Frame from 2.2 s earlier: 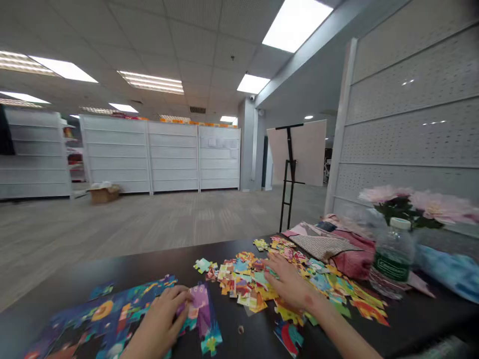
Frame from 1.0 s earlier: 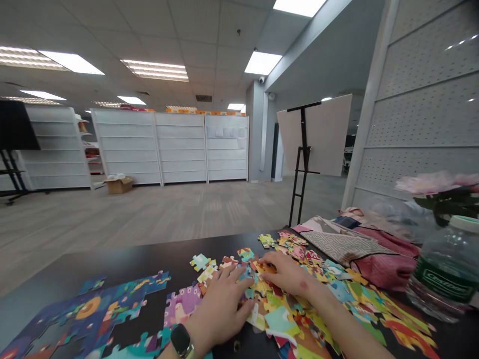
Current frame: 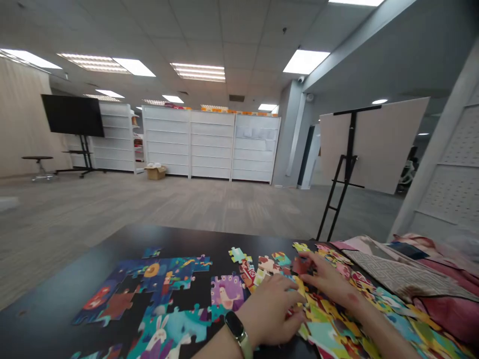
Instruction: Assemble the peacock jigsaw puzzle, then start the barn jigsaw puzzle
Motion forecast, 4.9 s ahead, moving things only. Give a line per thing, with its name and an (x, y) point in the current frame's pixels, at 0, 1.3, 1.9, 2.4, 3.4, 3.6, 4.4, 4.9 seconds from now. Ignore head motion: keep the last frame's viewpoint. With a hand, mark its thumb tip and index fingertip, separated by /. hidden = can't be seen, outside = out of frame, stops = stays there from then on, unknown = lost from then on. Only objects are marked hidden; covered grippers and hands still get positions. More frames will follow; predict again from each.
brown jigsaw piece: (302, 264) (134, 309) (145, 308) (159, 307) (121, 282) (125, 281) (123, 287) (122, 283)
left hand: (307, 319)/(311, 308) (147, 309)/(156, 284) (155, 296)/(148, 293) (164, 330)/(152, 322) (125, 272)/(120, 269) (127, 274)/(125, 271) (130, 281)/(142, 277) (126, 276)/(136, 264)
right hand: (302, 273)/(295, 257) (156, 301)/(172, 292) (167, 290)/(174, 281) (181, 279)/(186, 278) (172, 298)/(172, 287) (170, 303)/(168, 294) stops

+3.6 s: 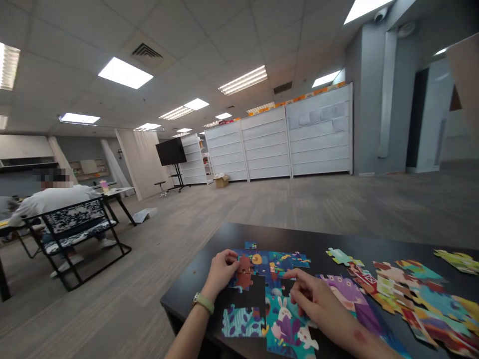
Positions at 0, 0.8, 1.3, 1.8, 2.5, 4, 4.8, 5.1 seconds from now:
brown jigsaw piece: (244, 266) (246, 270) (244, 267) (259, 285) (257, 283) (259, 283) (253, 269) (253, 269)
left hand: (241, 262)/(239, 260) (245, 268)/(252, 266) (243, 263)/(245, 255) (258, 276)/(259, 272) (250, 278)/(255, 273) (255, 294)/(257, 269) (252, 265)/(243, 268) (252, 267)/(245, 260)
right hand: (289, 290)/(282, 283) (288, 291)/(283, 285) (289, 291)/(282, 284) (290, 292)/(282, 286) (290, 291)/(283, 288) (289, 292)/(283, 292) stops

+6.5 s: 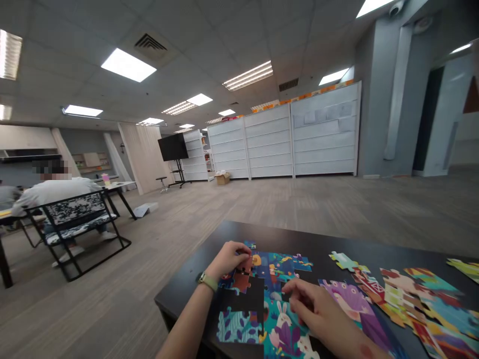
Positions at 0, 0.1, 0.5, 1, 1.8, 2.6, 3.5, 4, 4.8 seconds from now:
left hand: (249, 257)/(252, 257) (248, 258)/(250, 257) (245, 259)/(249, 259) (236, 248)/(241, 249) (242, 249)/(241, 248) (247, 251)/(247, 254) (243, 259)/(246, 253) (246, 252)/(246, 253) (240, 257)/(237, 254)

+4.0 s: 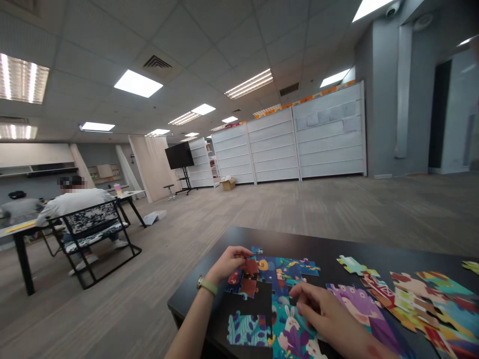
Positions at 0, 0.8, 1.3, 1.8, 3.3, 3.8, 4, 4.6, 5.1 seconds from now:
brown jigsaw piece: (251, 266) (245, 265) (300, 288) (298, 286) (296, 299) (296, 300) (296, 300) (290, 281) (292, 282)
brown jigsaw piece with teal corner: (249, 287) (249, 287) (249, 287) (248, 286) (296, 332) (297, 333) (297, 332) (294, 306) (298, 307)
left hand: (253, 257)/(253, 258) (246, 261)/(244, 259) (290, 295)/(290, 287) (251, 300)/(259, 277) (306, 327)/(286, 291) (293, 306)/(285, 294) (294, 306)/(284, 294) (243, 276)/(248, 267) (233, 288)/(242, 270)
right hand: (296, 303)/(291, 306) (295, 304)/(290, 306) (297, 284)/(296, 292) (296, 282)/(296, 292) (292, 291)/(297, 301) (289, 294)/(296, 302) (291, 291)/(291, 294) (292, 290)/(294, 273) (294, 287)/(296, 271)

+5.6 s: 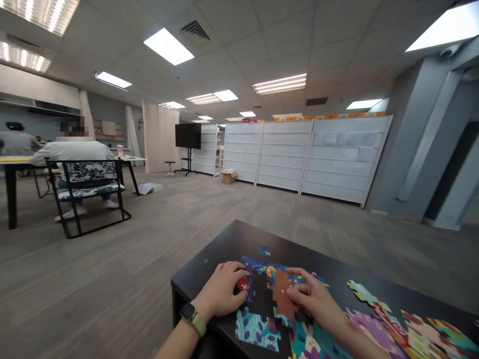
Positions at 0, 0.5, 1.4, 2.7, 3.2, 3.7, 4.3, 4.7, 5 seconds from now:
brown jigsaw piece: (282, 282) (280, 272) (313, 295) (280, 303) (282, 300) (277, 300) (280, 302) (285, 303) (288, 304)
brown jigsaw piece with teal corner: (284, 305) (282, 293) (317, 321) (281, 330) (283, 325) (279, 324) (276, 324) (282, 323) (281, 326)
teal leaf-pattern puzzle section: (257, 330) (257, 330) (256, 335) (212, 275) stops
left hand: (244, 295)/(252, 277) (244, 294)/(252, 277) (255, 349)/(272, 341) (276, 319)/(283, 310) (277, 315)/(289, 311) (277, 332)/(280, 308) (275, 350)/(275, 298) (280, 337)/(288, 311) (296, 345)/(302, 315)
right hand: (284, 287)/(283, 275) (283, 275)/(283, 264) (318, 304)/(311, 287) (324, 300)/(317, 300) (323, 327)/(313, 330) (325, 329)/(314, 331) (326, 330)/(315, 333) (327, 332)/(316, 333) (323, 330)/(313, 331)

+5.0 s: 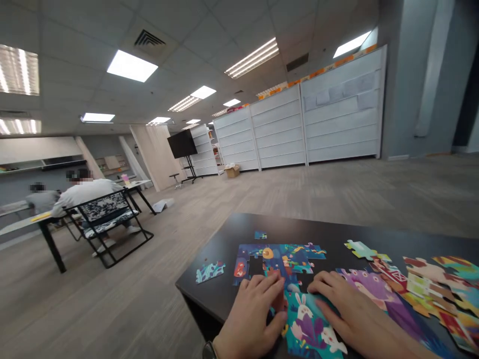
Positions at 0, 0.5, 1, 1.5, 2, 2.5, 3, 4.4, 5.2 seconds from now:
brown jigsaw piece: (275, 280) (272, 282) (266, 286) (265, 288) (265, 288) (265, 286) (261, 284) (259, 283) (260, 292)
brown jigsaw piece with teal corner: (273, 302) (274, 306) (264, 310) (263, 316) (261, 311) (263, 309) (262, 308) (257, 306) (261, 317)
left hand: (285, 316)/(290, 288) (278, 323)/(281, 294) (267, 330)/(272, 296) (262, 345)/(269, 311) (258, 333)/(265, 307) (259, 328)/(268, 313) (258, 335)/(265, 306) (238, 297)/(246, 281) (254, 329)/(260, 306)
right hand: (313, 296)/(306, 299) (310, 294)/(304, 295) (312, 294)/(305, 294) (311, 294)/(307, 296) (312, 294)/(307, 297) (312, 293)/(307, 296) (313, 294)/(307, 297) (312, 293)/(305, 296) (311, 289)/(304, 290)

